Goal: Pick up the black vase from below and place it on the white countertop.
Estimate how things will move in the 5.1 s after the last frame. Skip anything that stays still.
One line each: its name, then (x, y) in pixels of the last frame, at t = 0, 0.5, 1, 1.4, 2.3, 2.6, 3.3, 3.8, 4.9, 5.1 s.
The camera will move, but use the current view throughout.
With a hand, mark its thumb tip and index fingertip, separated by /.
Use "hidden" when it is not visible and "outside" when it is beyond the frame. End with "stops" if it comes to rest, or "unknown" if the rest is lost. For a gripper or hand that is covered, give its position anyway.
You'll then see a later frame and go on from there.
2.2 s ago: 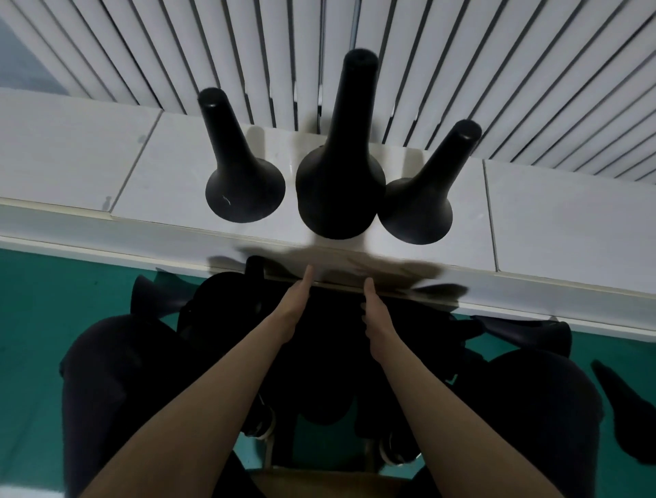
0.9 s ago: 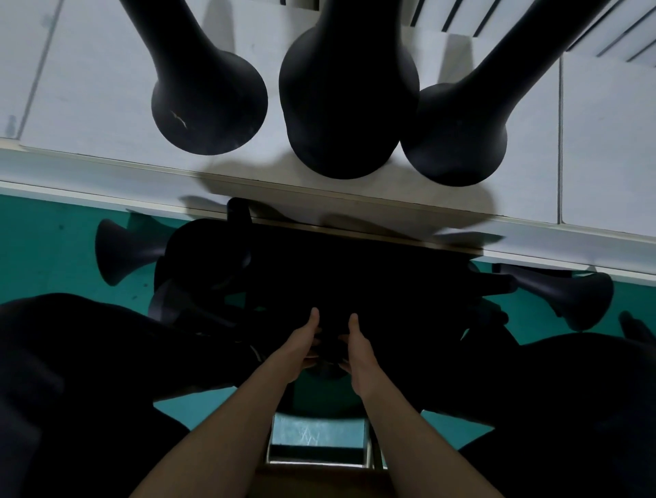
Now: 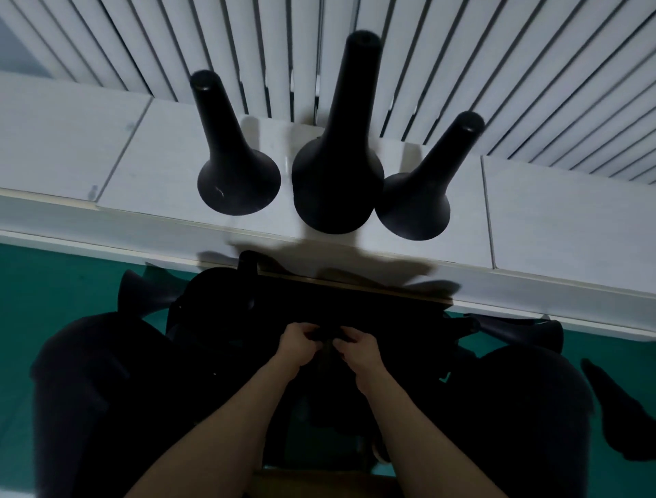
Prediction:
black cone-shaped vase: (327, 359) (340, 323) (352, 304) (397, 244) outside outside (346, 141) (345, 141) stops
left hand: (323, 346)/(322, 334) (333, 291)/(335, 279) (353, 250)/(350, 247) (413, 164)/(408, 159) outside outside (342, 42)/(349, 63) (333, 46)/(344, 70) (250, 106)/(272, 141) (209, 133)/(240, 165)
right hand: (335, 345)/(335, 333) (350, 289)/(352, 280) (374, 244)/(360, 245) (439, 162)/(420, 158) outside outside (377, 28)/(359, 57) (384, 34)/(364, 84) (352, 115)/(330, 158) (319, 132)/(308, 177)

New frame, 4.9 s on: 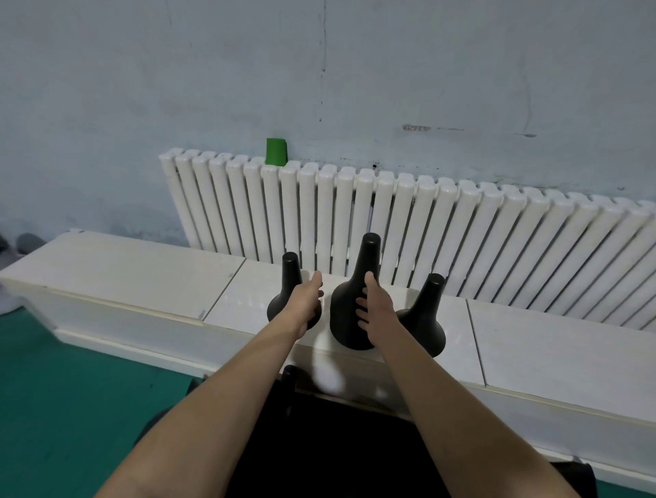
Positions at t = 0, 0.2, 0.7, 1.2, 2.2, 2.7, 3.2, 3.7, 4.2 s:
black cone-shaped vase: (286, 395) (286, 395) (286, 395) (286, 395) (286, 394) (290, 398) (290, 407) (298, 406) (306, 405)
left hand: (319, 274)/(326, 288) (298, 284)/(309, 299) (262, 303)/(274, 316) (262, 330)/(268, 343) (278, 366)/(284, 373) (286, 374)/(287, 374) (288, 384)/(286, 381) (291, 391)/(293, 379) (297, 384)/(300, 374)
right hand: (364, 278)/(354, 297) (349, 284)/(342, 306) (316, 300)/(309, 320) (313, 327)/(309, 346) (303, 369)/(300, 377) (297, 371)/(293, 378) (295, 384)/(296, 380) (303, 387)/(304, 379) (313, 386)/(311, 373)

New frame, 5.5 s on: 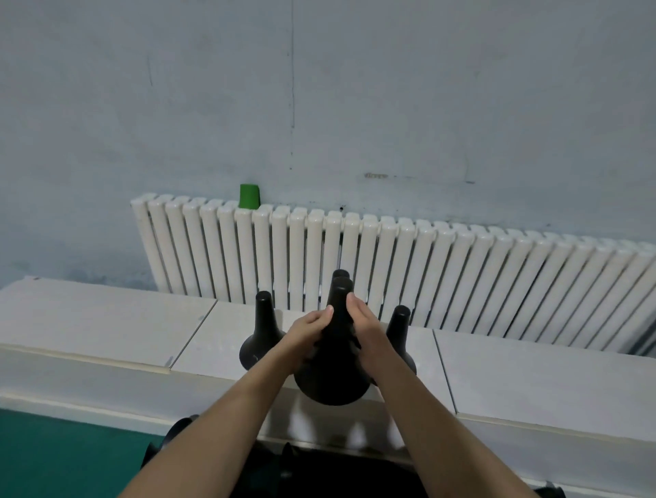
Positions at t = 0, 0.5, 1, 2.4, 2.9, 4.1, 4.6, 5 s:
black cone-shaped vase: (334, 349) (345, 285) (349, 268) (336, 322) (337, 319) (338, 311) stops
left hand: (336, 310)/(344, 324) (344, 246)/(348, 256) (346, 232)/(352, 241) (332, 275)/(343, 290) (333, 274)/(341, 288) (354, 315)/(357, 331) (356, 385)/(360, 402) (360, 430)/(358, 446)
right hand: (343, 294)/(333, 300) (358, 234)/(350, 235) (356, 217)/(350, 218) (347, 268)/(338, 279) (357, 278)/(345, 292) (394, 326)/(382, 342) (399, 401)/(391, 418) (405, 452)/(398, 471)

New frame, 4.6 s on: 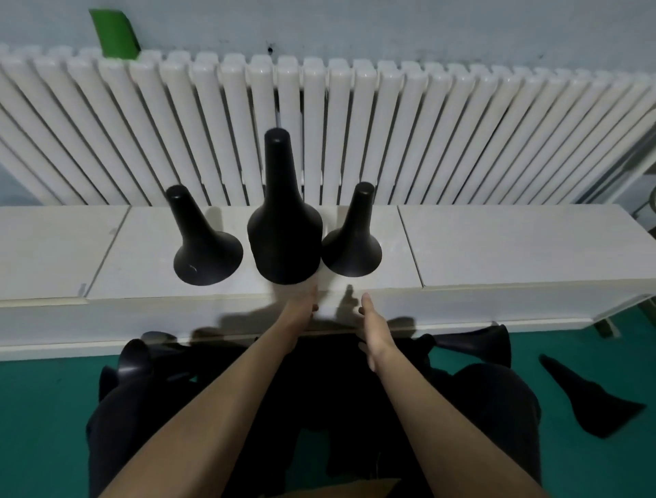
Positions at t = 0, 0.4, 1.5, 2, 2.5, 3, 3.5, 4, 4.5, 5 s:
black cone-shaped vase: hidden hidden (342, 417) (337, 414) (328, 396) (321, 362) (321, 323) (344, 268) (385, 202) (372, 172)
left hand: (316, 283)/(322, 299) (326, 322)/(326, 335) (338, 360)/(323, 374) (330, 376)/(319, 374) (326, 359)/(320, 354) (319, 327)/(317, 321) (317, 302)/(320, 278) (342, 242)/(343, 229) (391, 173)/(387, 171) (373, 155)/(373, 153)
right hand: (365, 292)/(357, 307) (373, 334)/(367, 348) (353, 354)/(354, 376) (347, 353)/(342, 377) (346, 354)/(337, 363) (331, 330)/(324, 340) (335, 284)/(324, 288) (364, 220)/(343, 229) (411, 151)/(383, 161) (390, 138)/(372, 149)

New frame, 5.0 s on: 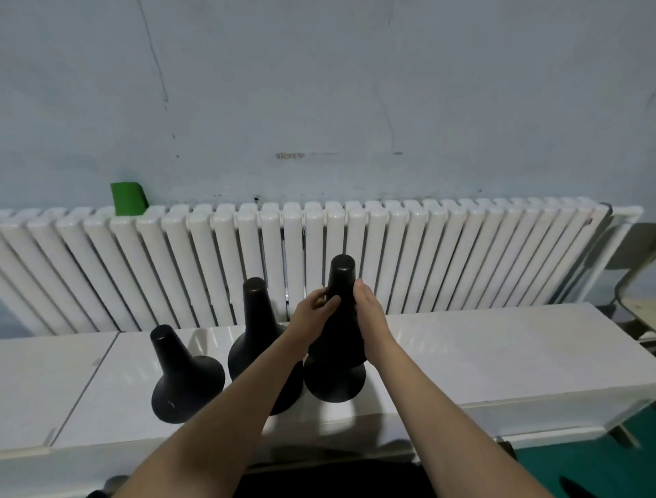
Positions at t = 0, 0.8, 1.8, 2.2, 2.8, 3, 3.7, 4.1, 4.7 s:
black cone-shaped vase: (338, 316) (338, 355) stops
left hand: (339, 300)/(340, 295) (334, 316)/(341, 326) (331, 325)/(334, 337) (335, 335)/(334, 348) (347, 380)/(353, 401) (353, 403)/(353, 417) (339, 460)/(339, 474) (342, 463)/(342, 479) (350, 472)/(346, 492)
right hand: (353, 283)/(340, 289) (354, 323)/(340, 330) (367, 330)/(357, 343) (382, 342)/(375, 354) (398, 389)/(391, 402) (406, 415)/(398, 429) (380, 474)/(372, 496) (374, 475)/(365, 496) (380, 481)/outside

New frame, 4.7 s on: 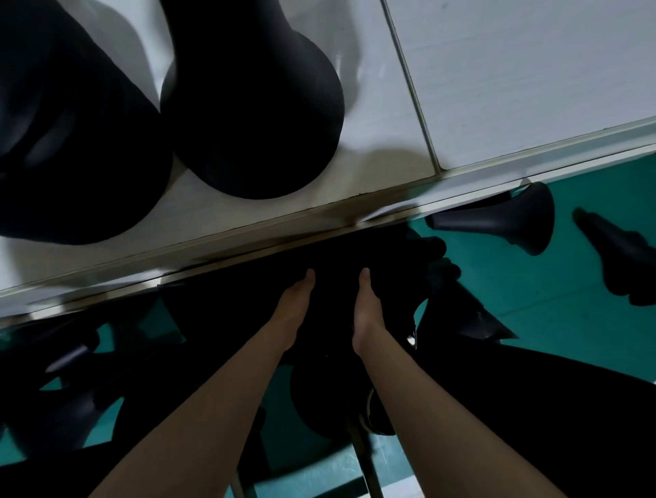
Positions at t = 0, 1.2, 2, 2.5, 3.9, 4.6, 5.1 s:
black cone-shaped vase: (336, 308) (300, 298) (236, 355) hidden outside (218, 7) outside
left hand: (316, 267)/(315, 281) (226, 324)/(249, 296) (146, 387)/(138, 259) unknown
right hand: (363, 268)/(345, 285) (303, 283)/(328, 281) (188, 381)/(266, 285) unknown

